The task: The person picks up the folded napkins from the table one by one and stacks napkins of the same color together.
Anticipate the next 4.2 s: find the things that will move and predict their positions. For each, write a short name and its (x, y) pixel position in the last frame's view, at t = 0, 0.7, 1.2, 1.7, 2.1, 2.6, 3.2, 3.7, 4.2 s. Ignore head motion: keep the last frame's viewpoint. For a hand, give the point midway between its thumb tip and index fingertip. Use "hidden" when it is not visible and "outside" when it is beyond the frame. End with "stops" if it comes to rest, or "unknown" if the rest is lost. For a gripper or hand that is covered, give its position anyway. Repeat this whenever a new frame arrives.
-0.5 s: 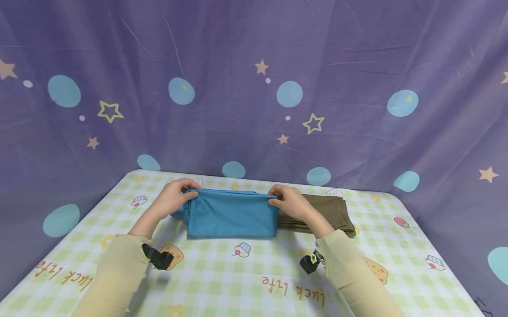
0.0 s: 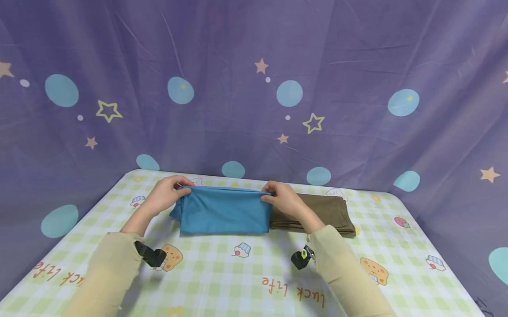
folded blue satin napkin: (225, 210) (216, 203) stops
left hand: (186, 187) (179, 179) (175, 174) (178, 174) (178, 175) (181, 177) (185, 180) stops
right hand: (255, 196) (247, 189) (244, 187) (244, 185) (244, 183) (243, 185) (244, 191) (245, 193) (246, 196)

